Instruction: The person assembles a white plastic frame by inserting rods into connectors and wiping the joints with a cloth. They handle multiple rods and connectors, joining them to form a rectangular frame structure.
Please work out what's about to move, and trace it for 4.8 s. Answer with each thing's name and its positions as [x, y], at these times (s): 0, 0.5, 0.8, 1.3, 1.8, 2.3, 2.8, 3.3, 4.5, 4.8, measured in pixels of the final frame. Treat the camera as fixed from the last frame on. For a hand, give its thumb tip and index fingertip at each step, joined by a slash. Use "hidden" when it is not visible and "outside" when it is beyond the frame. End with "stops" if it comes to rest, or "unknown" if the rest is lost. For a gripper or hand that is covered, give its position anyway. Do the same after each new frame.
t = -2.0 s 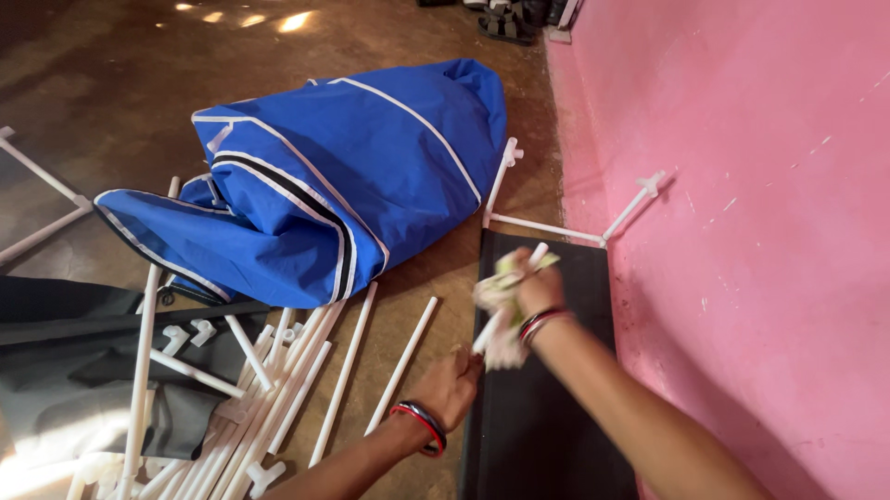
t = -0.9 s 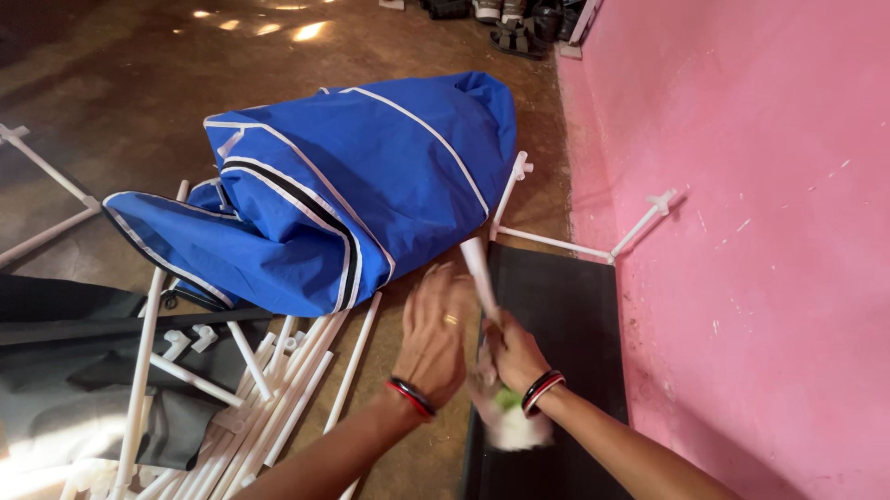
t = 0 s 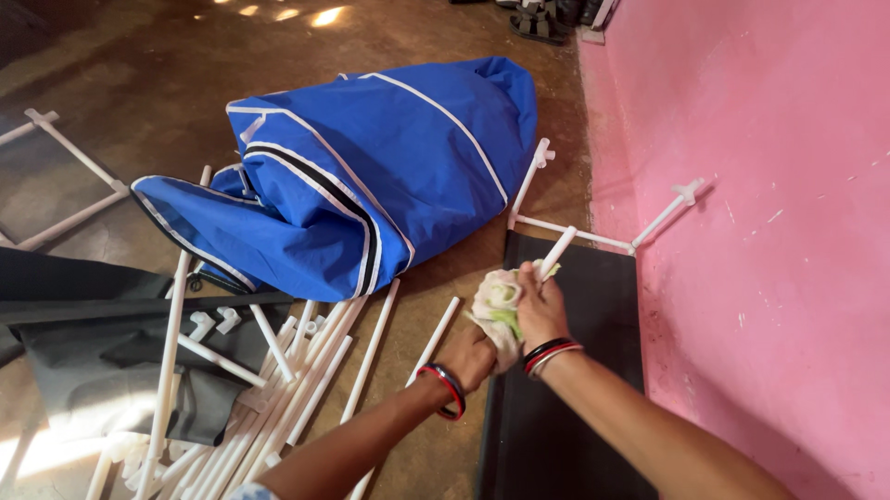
white cloth with green stars: [496, 308] [516, 305] [516, 290] [519, 377] [604, 324] [559, 291] [550, 262] [543, 276] [559, 333] [554, 304]
short white plastic rod: [531, 278] [533, 280] [529, 273] [483, 272] [507, 318] [461, 275] [533, 310] [537, 304] [504, 307] [515, 287]
left hand: [501, 340]/[513, 339] [501, 336]/[509, 347] [509, 326]/[516, 340] [494, 328]/[524, 285] [498, 332]/[493, 330] [448, 300]/[461, 309] [509, 343]/[507, 361] [513, 340]/[523, 344] [479, 311]/[469, 304] [490, 303]/[478, 323]
right hand: [530, 263]/[518, 271] [533, 247]/[520, 263] [521, 252]/[499, 276] [498, 316]/[498, 318] [512, 319]/[516, 310] [584, 251]/[563, 250] [577, 235]/[551, 253] [573, 250]/[547, 258] [544, 329]/[556, 297] [571, 264]/[566, 267]

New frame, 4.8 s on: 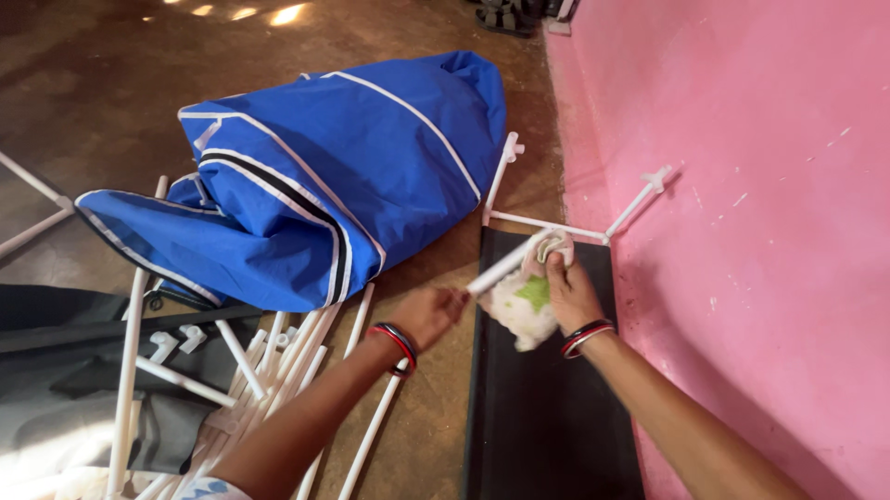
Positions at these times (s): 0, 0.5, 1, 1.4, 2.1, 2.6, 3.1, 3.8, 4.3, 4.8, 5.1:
white cloth with green stars: [528, 293] [547, 249] [542, 256] [503, 328] [544, 307] [487, 278] [496, 283] [535, 247] [505, 347] [522, 279] [479, 300]
short white plastic rod: [489, 278] [516, 293] [521, 301] [518, 294] [463, 297] [513, 270] [521, 274] [520, 303] [464, 276] [473, 284] [492, 281]
left hand: [465, 295]/[454, 316] [495, 324]/[496, 337] [498, 331]/[491, 341] [462, 310]/[467, 284] [438, 307]/[432, 301] [499, 311]/[503, 317] [489, 341]/[496, 338] [490, 343]/[498, 347] [451, 291]/[474, 263] [443, 305]/[436, 312] [466, 324]/[481, 319]
right hand: [543, 253]/[540, 255] [563, 220]/[539, 231] [569, 230]/[545, 233] [500, 285]/[493, 295] [531, 282]/[533, 290] [514, 258]/[494, 265] [514, 266]/[500, 275] [556, 224]/[532, 231] [492, 319]/[489, 302] [539, 241]/[527, 243] [492, 271]/[476, 280]

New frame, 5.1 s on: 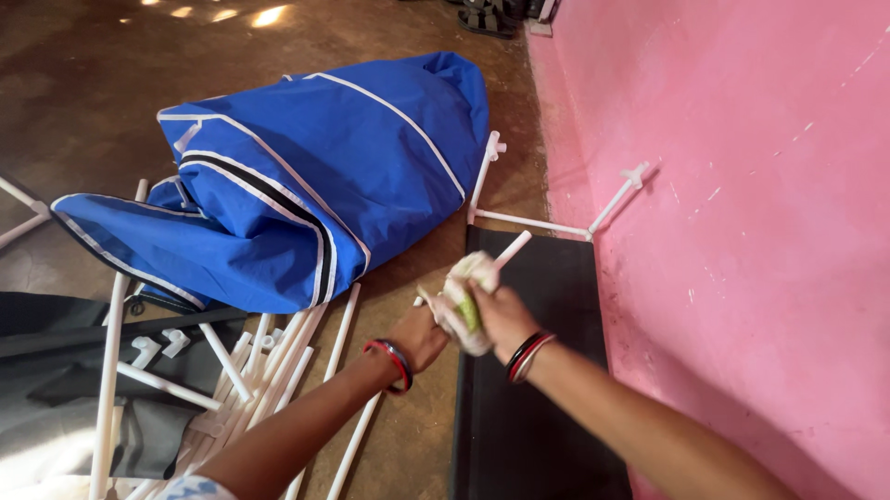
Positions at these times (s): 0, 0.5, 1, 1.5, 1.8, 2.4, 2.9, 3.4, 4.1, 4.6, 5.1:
white cloth with green stars: [464, 301] [467, 310] [480, 295] [483, 296] [492, 293] [488, 307] [481, 349] [502, 277] [486, 303] [478, 321] [531, 316]
short white plastic rod: [477, 282] [483, 291] [497, 280] [522, 262] [533, 258] [519, 269] [449, 300] [488, 303] [503, 285] [491, 272] [442, 284]
left hand: [451, 326]/[466, 320] [450, 337]/[446, 336] [466, 337]/[463, 333] [460, 336]/[461, 332] [460, 323]/[464, 313] [476, 331]/[483, 344] [431, 299]/[450, 284] [468, 326]/[470, 335] [478, 334]/[487, 333] [460, 329]/[460, 323] [425, 292]/[422, 278]
right hand: [476, 272]/[461, 282] [470, 290]/[457, 298] [485, 272]/[468, 277] [497, 269]/[487, 275] [505, 266]/[492, 270] [497, 285]/[475, 290] [480, 341]/[490, 324] [517, 249]/[500, 255] [495, 277]/[479, 279] [473, 306]/[464, 302] [534, 292]/[538, 285]

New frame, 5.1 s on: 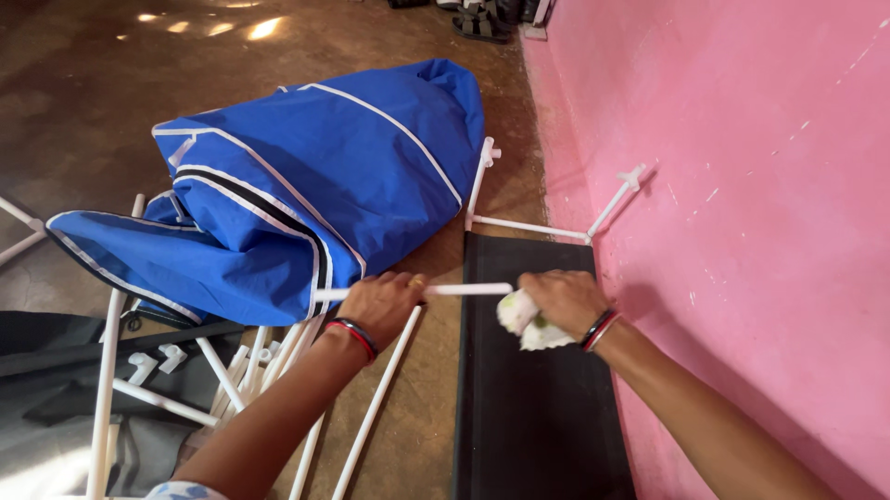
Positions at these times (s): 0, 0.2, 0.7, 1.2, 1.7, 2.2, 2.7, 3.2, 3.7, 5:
white cloth with green stars: [528, 321] [509, 306] [510, 327] [499, 326] [483, 336] [582, 323] [555, 286] [522, 194] [499, 174] [544, 221]
short white plastic rod: [438, 290] [439, 298] [467, 314] [482, 310] [522, 307] [488, 268] [569, 249] [517, 161] [490, 151] [547, 185]
white plastic rack frame with black shelf: [530, 326] [530, 326] [530, 326] [530, 326] [530, 326] [530, 326] [535, 304] [529, 284] [524, 279] [528, 289]
left hand: [421, 299]/[419, 286] [436, 309]/[427, 305] [436, 319]/[433, 312] [433, 317]/[453, 301] [467, 315]/[473, 312] [435, 277]/[442, 272] [490, 210]/[474, 211] [492, 172]/[483, 156] [485, 171]/[480, 160] [490, 146]/[487, 152]
right hand: [530, 297]/[534, 289] [521, 285]/[513, 259] [519, 309]/[521, 307] [510, 311]/[503, 301] [499, 307]/[496, 303] [559, 259]/[563, 275] [563, 235]/[556, 240] [523, 184]/[514, 158] [502, 164]/[478, 137] [565, 183]/[562, 185]

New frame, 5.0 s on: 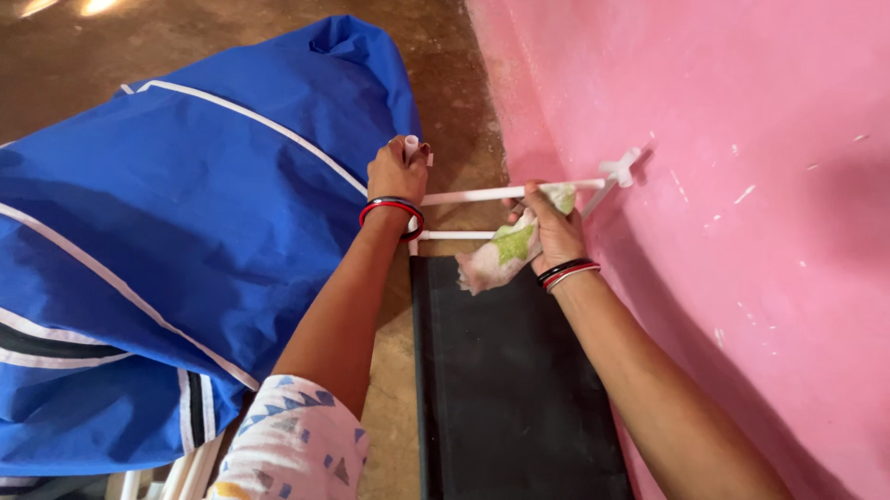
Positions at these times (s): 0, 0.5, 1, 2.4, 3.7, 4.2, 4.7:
white cloth with green stars: [510, 243] [527, 233] [520, 238] [618, 227] [611, 234] [598, 247] [597, 249]
short white plastic rod: [508, 192] [527, 179] [521, 182] [511, 175] [489, 173] [488, 171] [492, 177]
left hand: [419, 145]/[417, 152] [416, 155]/[424, 159] [419, 144]/[427, 151] [542, 190]/[565, 162] [569, 170]/[595, 165] [566, 173]/[578, 176] [527, 196]/[536, 153]
right hand: [533, 187]/[529, 190] [559, 179]/[556, 185] [551, 180]/[545, 187] [616, 210]/[641, 164] [616, 196]/[607, 163] [619, 202]/[624, 163] [611, 190]/[617, 159]

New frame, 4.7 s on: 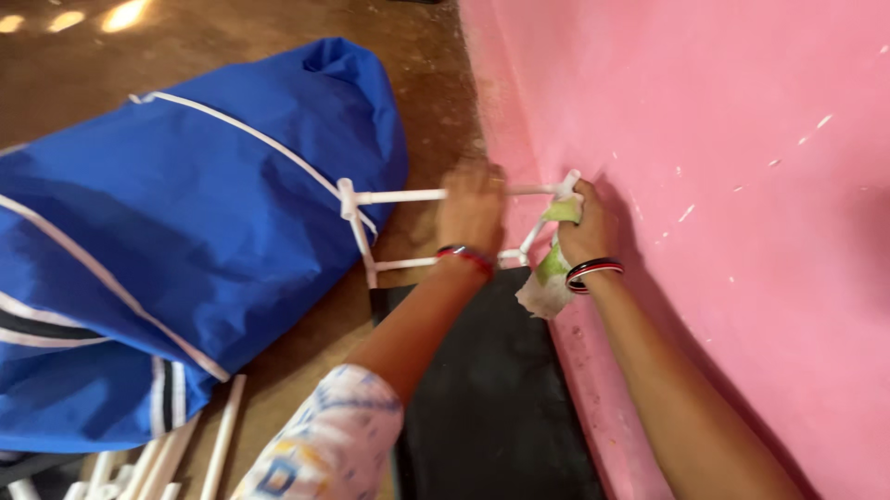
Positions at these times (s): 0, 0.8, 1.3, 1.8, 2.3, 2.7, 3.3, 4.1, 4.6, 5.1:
white cloth with green stars: [551, 264] [541, 271] [530, 256] [243, 360] [161, 459] [151, 493] [92, 349] [315, 310] [308, 329] [260, 392]
short white plastic rod: hidden hidden hidden hidden outside outside [102, 426] [290, 397] [278, 408] [156, 439]
white plastic rack frame with black shelf: [466, 354] [460, 354] [459, 357] [436, 429] stops
left hand: [485, 211]/[493, 173] [379, 188]/[361, 181] [352, 233]/[302, 183] outside outside outside [94, 421]/[131, 374] [272, 466]/[255, 449] [251, 493]/[237, 472] [154, 498]/[159, 442]
right hand: [564, 209]/[571, 182] [560, 208]/[570, 196] [549, 193]/[595, 186] [260, 328]/[248, 314] [135, 428]/[125, 415] [97, 430]/[115, 434] [53, 374]/[102, 312] [312, 316]/[307, 328] [296, 314]/[295, 335] [260, 341]/[218, 370]

